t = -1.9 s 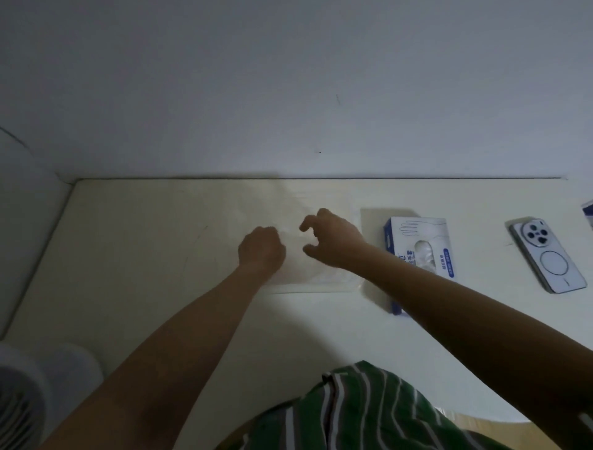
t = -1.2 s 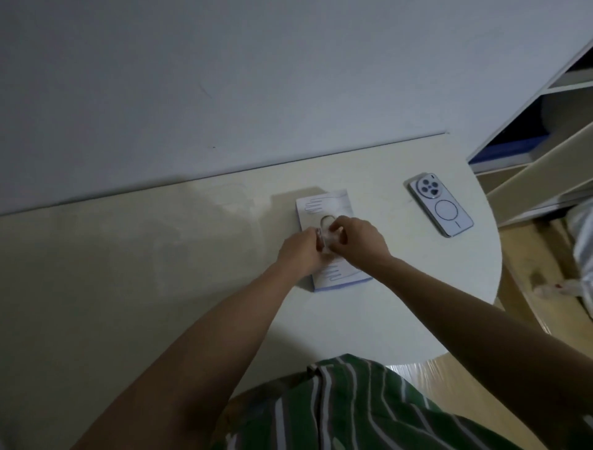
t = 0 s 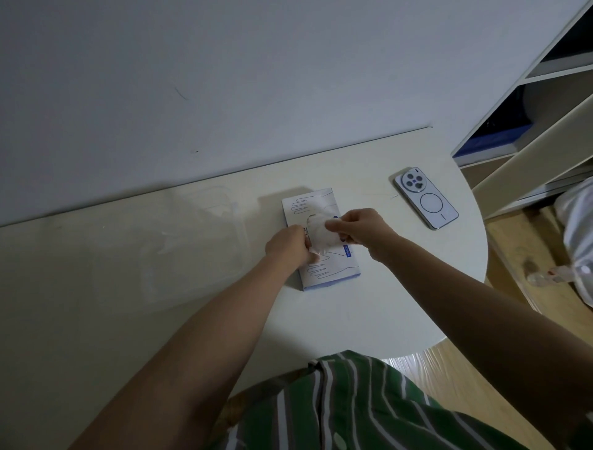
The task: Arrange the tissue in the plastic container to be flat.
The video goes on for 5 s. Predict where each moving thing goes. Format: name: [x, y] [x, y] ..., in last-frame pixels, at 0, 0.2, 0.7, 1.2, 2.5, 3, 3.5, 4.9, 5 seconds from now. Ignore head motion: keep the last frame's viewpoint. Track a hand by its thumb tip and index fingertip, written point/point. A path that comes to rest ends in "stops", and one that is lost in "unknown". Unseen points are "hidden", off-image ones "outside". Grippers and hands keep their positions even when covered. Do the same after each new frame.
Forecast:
thin translucent plastic tissue: [323, 234] [324, 229] [337, 222] [328, 226] [190, 257] [196, 255] [197, 250] [234, 250] [234, 250]
left hand: [318, 257]/[306, 249] [319, 257]/[307, 248] [317, 257]/[307, 251] [330, 249]/[296, 211] [170, 262]/[165, 240] [153, 262]/[154, 254] [153, 253]/[160, 232] [214, 263]/[194, 250] [219, 234]/[207, 227]
right hand: [326, 225]/[337, 231] [332, 211]/[336, 218] [357, 195]/[347, 203] [336, 202]/[340, 214] [199, 221]/[195, 221] [154, 208]/[139, 199] [203, 273]/[181, 248] [236, 223]/[227, 223] [276, 200]/[267, 204]

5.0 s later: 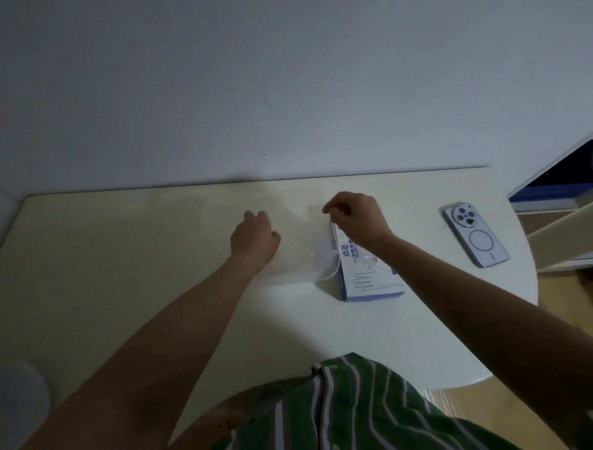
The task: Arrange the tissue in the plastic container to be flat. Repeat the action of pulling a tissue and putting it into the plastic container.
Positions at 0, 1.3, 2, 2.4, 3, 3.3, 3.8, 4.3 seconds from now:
thin translucent plastic tissue: hidden [386, 259] [417, 246] [422, 235] [362, 223] [315, 221] [285, 228] [277, 241]
left hand: [274, 230]/[264, 223] [377, 272]/[375, 240] [394, 271]/[379, 237] [421, 223]/[409, 238] [344, 211]/[342, 215] [281, 193]/[282, 204] [233, 201]/[235, 208] [243, 213]/[239, 207]
right hand: [334, 208]/[324, 210] [389, 247]/[392, 252] [438, 213]/[427, 228] [430, 208]/[422, 221] [388, 205]/[382, 216] [349, 196]/[340, 208] [318, 181]/[323, 178] [278, 253]/[270, 233]

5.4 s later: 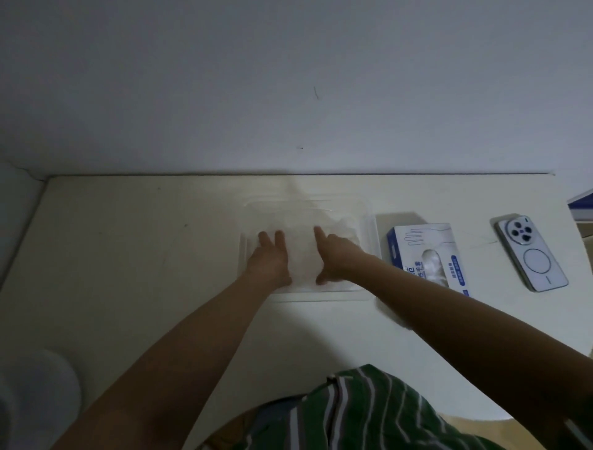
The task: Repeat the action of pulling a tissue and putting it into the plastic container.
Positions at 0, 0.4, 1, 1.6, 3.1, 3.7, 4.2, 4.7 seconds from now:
thin translucent plastic tissue: [306, 252] [354, 277] hidden hidden hidden hidden hidden hidden
thin translucent plastic tissue: hidden hidden [430, 277] [463, 267] [352, 261] [323, 262] [316, 253] [305, 256]
left hand: [289, 279]/[277, 234] [392, 216]/[390, 211] [434, 296]/[417, 257] [433, 300]/[414, 255] [315, 218]/[301, 214] [274, 226]/[276, 232] [288, 245]/[299, 228] [284, 287]/[273, 227]
right hand: [315, 281]/[316, 222] [409, 215]/[401, 217] [435, 273]/[433, 273] [483, 230]/[488, 251] [375, 226]/[363, 213] [317, 226]/[304, 223] [317, 279]/[301, 233] [328, 277]/[327, 228]

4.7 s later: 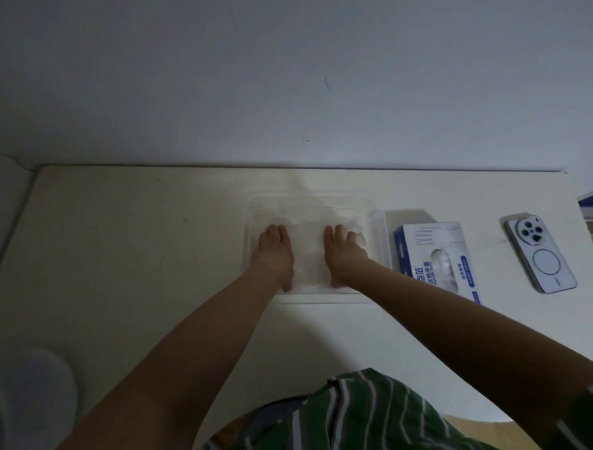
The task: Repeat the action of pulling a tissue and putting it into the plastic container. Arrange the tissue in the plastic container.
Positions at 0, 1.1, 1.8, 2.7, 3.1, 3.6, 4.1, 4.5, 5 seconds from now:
thin translucent plastic tissue: hidden [437, 271] [496, 265] [438, 272] [362, 276] [325, 262] [321, 252] [308, 253] [332, 263]
left hand: [287, 286]/[276, 223] [442, 291]/[422, 255] [438, 294]/[416, 254] [410, 248]/[429, 253] [344, 237]/[346, 232] [273, 208]/[275, 218] [300, 242]/[311, 228] [288, 284]/[273, 229] [313, 227]/[306, 217]
right hand: [333, 275]/[332, 225] [438, 276]/[442, 271] [507, 221]/[507, 225] [484, 223]/[474, 202] [373, 248]/[379, 254] [321, 226]/[319, 205] [320, 278]/[312, 233] [329, 275]/[322, 224] [343, 227]/[337, 218]

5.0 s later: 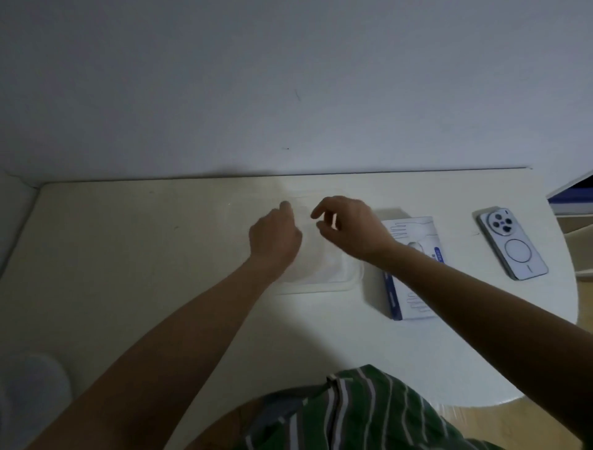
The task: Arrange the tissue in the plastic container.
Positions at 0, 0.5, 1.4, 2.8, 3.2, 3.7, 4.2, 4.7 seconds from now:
thin translucent plastic tissue: hidden [419, 262] [449, 266] [309, 248] [290, 252] [288, 251] [293, 252] hidden
left hand: [293, 224]/[287, 215] [420, 274]/[409, 244] [413, 257]/[402, 252] [262, 215]/[270, 215] [262, 243]/[256, 218] [274, 276]/[269, 229] [285, 261]/[272, 224] [424, 256]/[419, 246]
right hand: [319, 221]/[313, 214] [417, 272]/[413, 254] [452, 225]/[453, 229] [345, 207]/[350, 181] [297, 262]/[291, 235] [306, 267]/[292, 225] [296, 254]/[289, 226] [419, 272]/[413, 253]

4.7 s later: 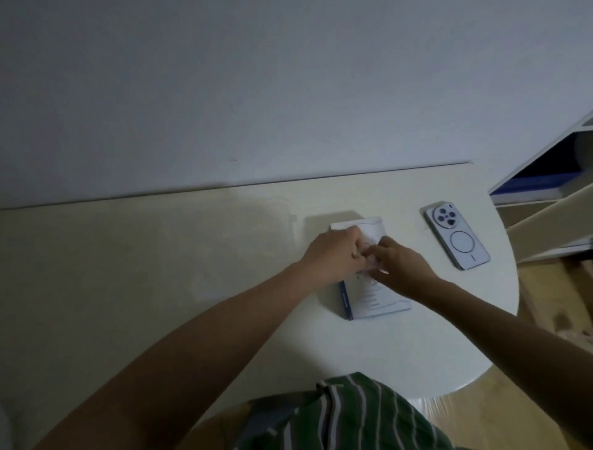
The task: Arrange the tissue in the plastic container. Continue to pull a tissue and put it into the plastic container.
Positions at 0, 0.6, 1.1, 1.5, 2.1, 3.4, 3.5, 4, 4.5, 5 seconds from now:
thin translucent plastic tissue: [370, 261] [373, 261] [375, 251] [381, 247] [377, 240] [245, 258] [248, 257] [245, 261] [239, 262] hidden
left hand: [365, 255]/[361, 246] [372, 281]/[353, 252] [376, 282]/[355, 253] [383, 274]/[354, 250] [344, 195]/[353, 216] [205, 247]/[207, 230] [207, 244]/[219, 229] [219, 296]/[218, 237] [209, 265]/[209, 237] [368, 257]/[359, 241]
right hand: [367, 271]/[362, 253] [373, 248]/[375, 248] [377, 244]/[386, 250] [385, 224]/[406, 251] [393, 238]/[395, 233] [251, 280]/[240, 240] [251, 285]/[244, 242] [269, 278]/[261, 231] [244, 256]/[242, 235] [367, 266]/[359, 254]

